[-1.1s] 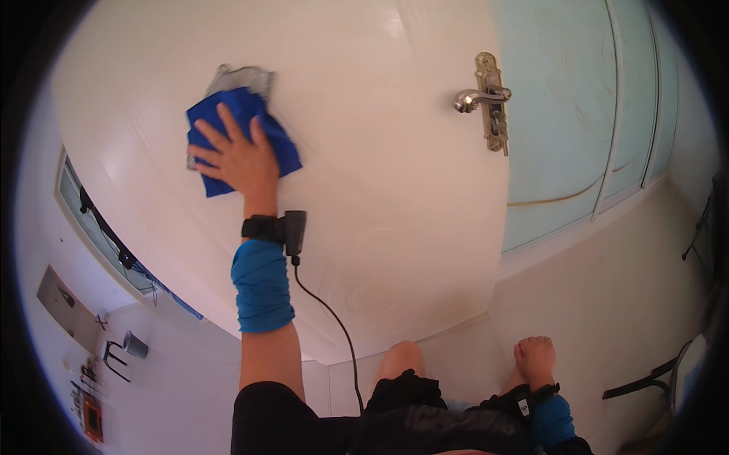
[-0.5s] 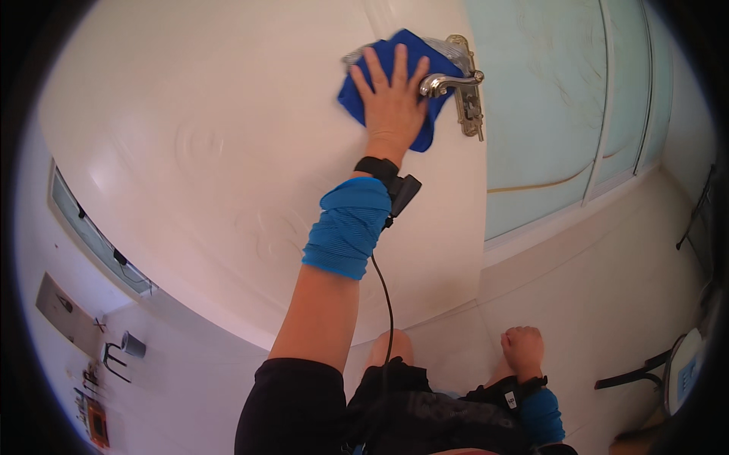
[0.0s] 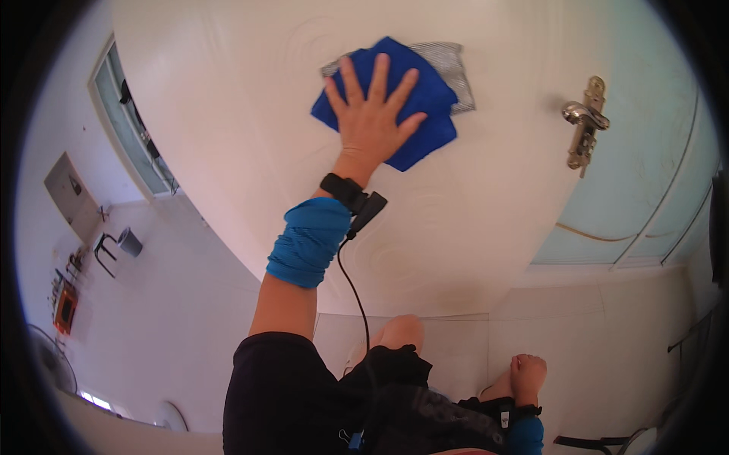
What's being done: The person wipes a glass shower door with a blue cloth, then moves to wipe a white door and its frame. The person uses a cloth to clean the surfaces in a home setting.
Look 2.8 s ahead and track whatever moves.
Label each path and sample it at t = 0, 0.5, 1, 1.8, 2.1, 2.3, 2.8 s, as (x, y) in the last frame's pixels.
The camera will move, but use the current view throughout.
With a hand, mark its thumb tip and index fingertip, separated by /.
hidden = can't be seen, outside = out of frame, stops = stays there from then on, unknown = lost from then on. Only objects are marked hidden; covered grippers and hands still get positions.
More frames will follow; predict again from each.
blue and gray cleaning cloths: (390, 100) (236, 155) (373, 129) (538, 180) (443, 149) (461, 156) (443, 156)
left hand: (417, 116)/(409, 76) (243, 157)/(221, 140) (387, 126)/(369, 97) (541, 200)/(558, 177) (461, 156)/(461, 131) (474, 166)/(476, 141) (455, 171)/(458, 148)
right hand: (518, 358)/(521, 361) (512, 358)/(516, 360) (525, 345)/(529, 350) (528, 350)/(530, 355) (460, 362)/(464, 368) (475, 353)/(479, 359) (516, 335)/(519, 339)

